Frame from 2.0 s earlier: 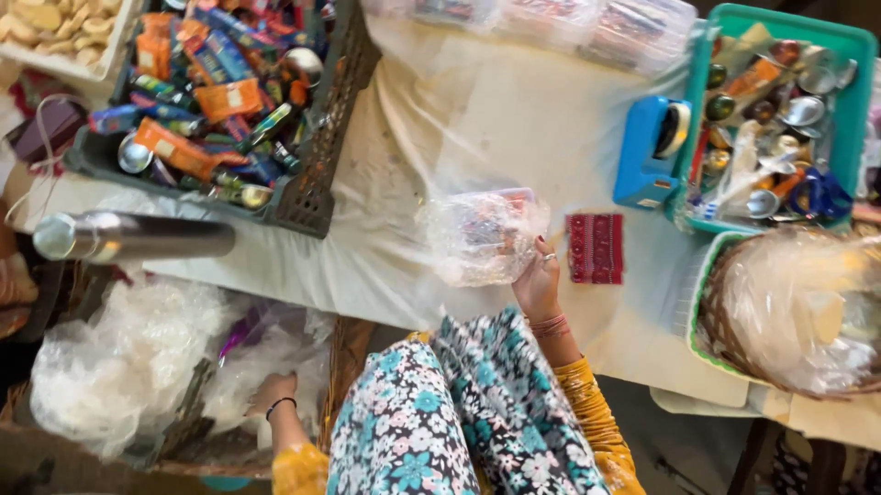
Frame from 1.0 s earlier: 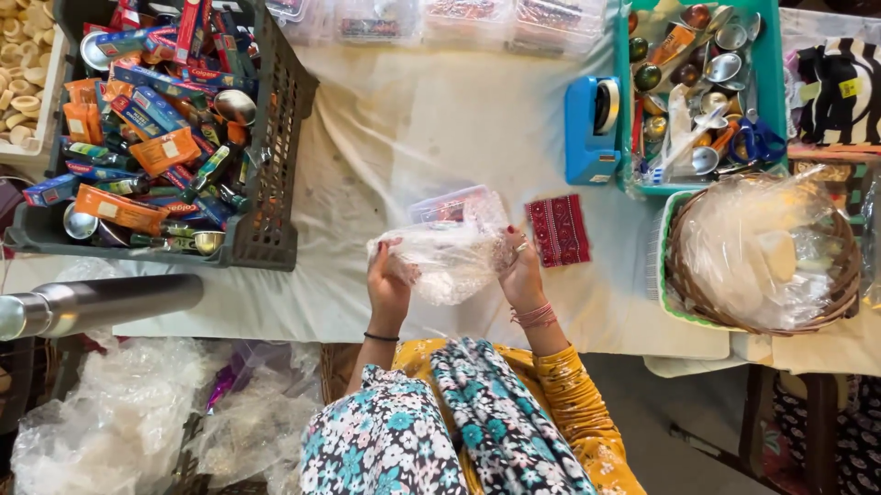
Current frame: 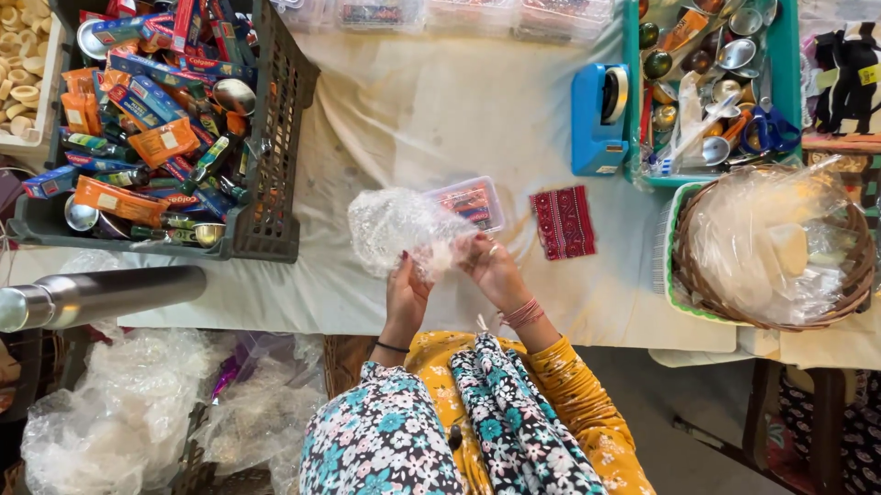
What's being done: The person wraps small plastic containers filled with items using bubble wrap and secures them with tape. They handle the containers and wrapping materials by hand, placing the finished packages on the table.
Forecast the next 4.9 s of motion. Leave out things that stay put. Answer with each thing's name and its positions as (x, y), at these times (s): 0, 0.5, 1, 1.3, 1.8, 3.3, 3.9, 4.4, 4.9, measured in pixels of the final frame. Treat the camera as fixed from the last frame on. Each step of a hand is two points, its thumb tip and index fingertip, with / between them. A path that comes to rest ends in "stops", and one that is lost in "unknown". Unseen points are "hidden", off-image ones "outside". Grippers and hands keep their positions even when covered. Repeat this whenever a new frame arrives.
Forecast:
clear bubble wrap sheet: (407, 234) (426, 243) (438, 240) (445, 245) (460, 228) (410, 259) (388, 242) (438, 212) (432, 222)
small clear plastic box of toiletries: (463, 209) (463, 209) (463, 209) (463, 209) (463, 209) (463, 209) (465, 207) (574, 180) (479, 204)
left hand: (407, 256)/(418, 244) (404, 251)/(415, 247) (373, 253)/(376, 250) (371, 251)/(373, 260) (386, 269)/(390, 279) (462, 263)/(446, 238) (443, 249)/(423, 224) (520, 240)/(493, 203) (490, 243)/(487, 235)
right hand: (479, 242)/(470, 234) (495, 233)/(497, 230) (530, 220)/(532, 215) (542, 224)/(547, 216) (568, 223)/(569, 217) (470, 277)/(466, 253) (486, 233)/(479, 211) (596, 215)/(578, 204) (515, 229)/(505, 227)

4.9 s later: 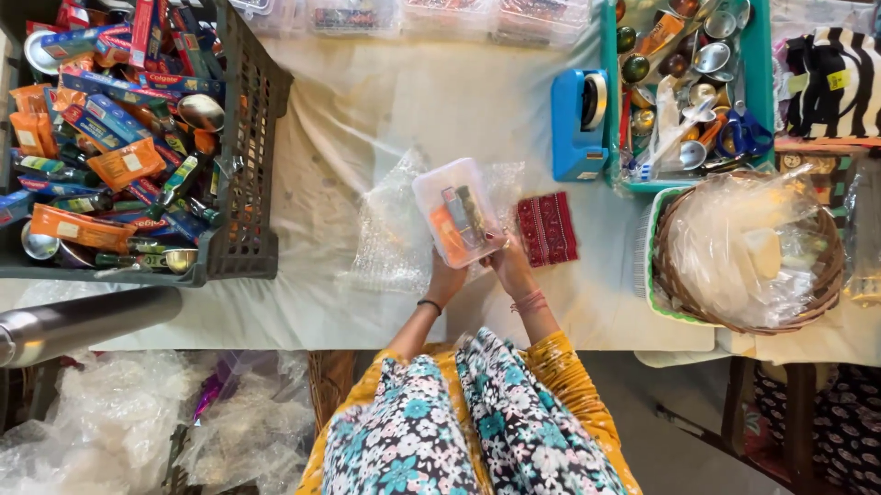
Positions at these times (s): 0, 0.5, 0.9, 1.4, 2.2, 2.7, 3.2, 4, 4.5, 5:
small clear plastic box of toiletries: (460, 212) (477, 213) (475, 212) (470, 213) (444, 233) (433, 243) (436, 242) (428, 244) stops
left hand: (472, 251)/(469, 243) (375, 169)/(352, 159) (407, 185)/(409, 190) (363, 145)/(364, 135) (425, 265)/(392, 227) (405, 316)/(401, 309) (455, 302)/(447, 285) (470, 310)/(468, 303) (434, 297)/(441, 279) (427, 265)/(421, 237)
right hand: (496, 237)/(486, 234) (507, 233)/(492, 227) (507, 231)/(489, 224) (500, 231)/(484, 226) (476, 238)/(479, 225) (466, 231)/(473, 227) (465, 243)/(480, 218) (462, 251)/(475, 223) (461, 283)/(461, 263) (482, 240)/(483, 236)

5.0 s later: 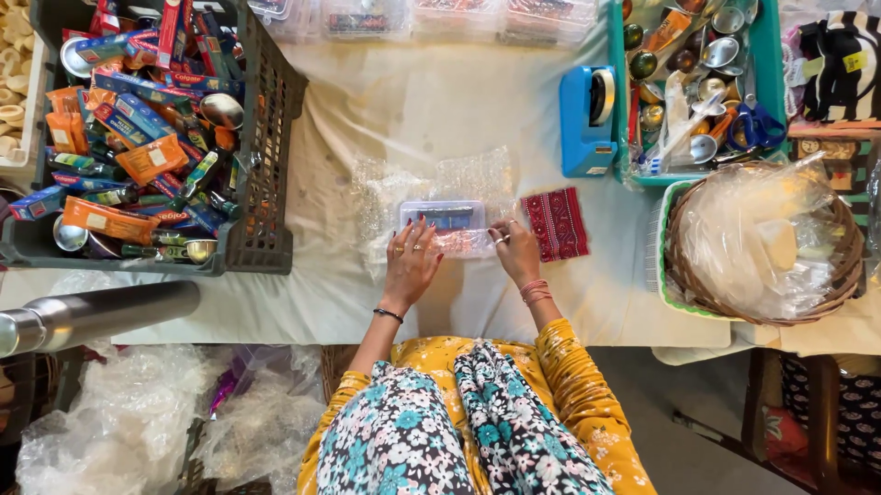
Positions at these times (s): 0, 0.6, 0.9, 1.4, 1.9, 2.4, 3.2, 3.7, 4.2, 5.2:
clear bubble wrap sheet: (435, 210) (437, 209) (433, 209) (434, 207) (434, 207) (433, 204) (424, 218) (430, 220) (437, 245) (414, 214)
left hand: (438, 255)/(432, 227) (432, 246)/(429, 218) (430, 247)/(426, 219) (432, 246)/(423, 218) (436, 244)/(430, 220) (444, 237)/(440, 203) (440, 230)/(432, 202) (448, 261)/(433, 241) (425, 233)/(389, 194) (451, 243)/(407, 214)
right hand: (493, 231)/(493, 227) (446, 250)/(444, 239) (445, 239)/(445, 237) (451, 232)/(450, 231) (516, 225)/(513, 217) (469, 224)/(478, 190) (455, 202)/(446, 184) (460, 226)/(460, 202) (462, 252)/(476, 196) (481, 231)/(498, 189)

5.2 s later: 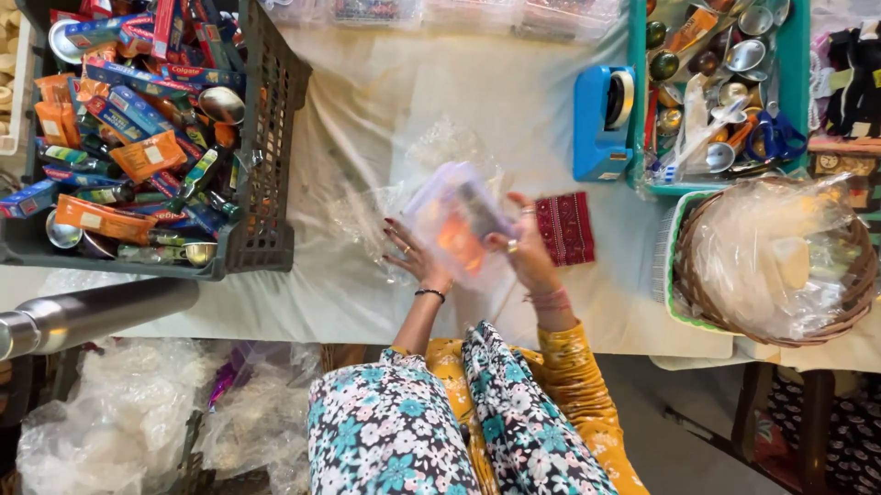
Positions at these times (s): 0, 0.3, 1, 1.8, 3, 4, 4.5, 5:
clear bubble wrap sheet: (420, 213) (414, 207) (420, 219) (433, 228) (470, 229) (468, 227) (461, 220) (459, 221)
small clear plastic box of toiletries: (457, 223) (422, 208) (448, 215) (455, 225) (478, 245) stops
left hand: (456, 244)/(413, 214) (461, 237)/(404, 219) (465, 306)/(440, 264) (460, 331)/(470, 296) (423, 270)/(423, 265) (426, 289)/(423, 279) (416, 228)/(397, 212) (482, 256)/(471, 231)
right hand: (490, 239)/(508, 194) (440, 219)/(461, 184) (476, 219)/(506, 190) (454, 252)/(481, 209) (534, 265)/(539, 248) (451, 250)/(461, 211) (516, 242)/(523, 226) (518, 235)/(515, 229)

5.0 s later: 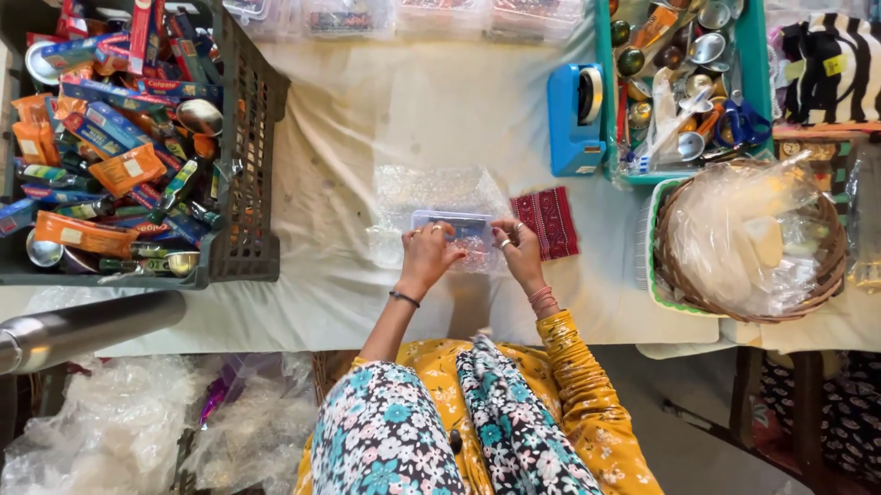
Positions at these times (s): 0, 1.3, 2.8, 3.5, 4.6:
clear bubble wrap sheet: (438, 220) (422, 215) (436, 237) stops
left hand: (462, 252)/(450, 228) (461, 251)/(449, 244) (452, 238)/(444, 235) (448, 234)/(444, 222) (457, 241)/(454, 217)
right hand: (497, 230)/(493, 224) (446, 188)/(443, 157) (463, 244)/(471, 233) (470, 249)/(460, 226) (470, 246)/(476, 219)

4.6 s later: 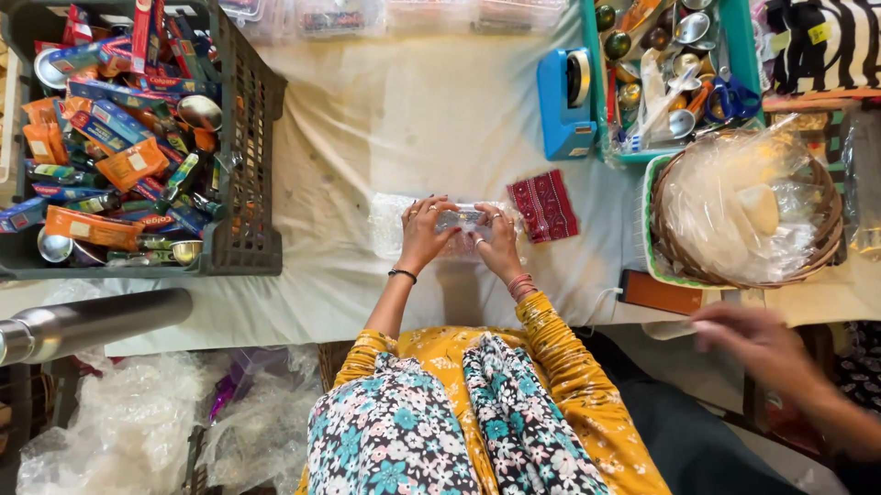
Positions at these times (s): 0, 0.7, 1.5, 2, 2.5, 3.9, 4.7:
small clear plastic box of toiletries: (461, 230) (463, 228) (464, 226) (463, 231) (470, 227) (467, 224) (460, 212)
strip of clear tape: hidden hidden hidden hidden hidden (477, 197) (454, 194)
left hand: (458, 230)/(455, 206) (458, 224)/(455, 217) (461, 223)/(453, 221) (462, 223)/(453, 209) (461, 223)/(455, 218) (460, 214)/(445, 185) (459, 207)/(446, 176)
right hand: (472, 234)/(477, 206) (469, 219)/(472, 218) (469, 215)/(473, 216) (497, 200)/(495, 196) (588, 119)/(596, 120) (502, 190)/(499, 189) (462, 200)/(463, 190)

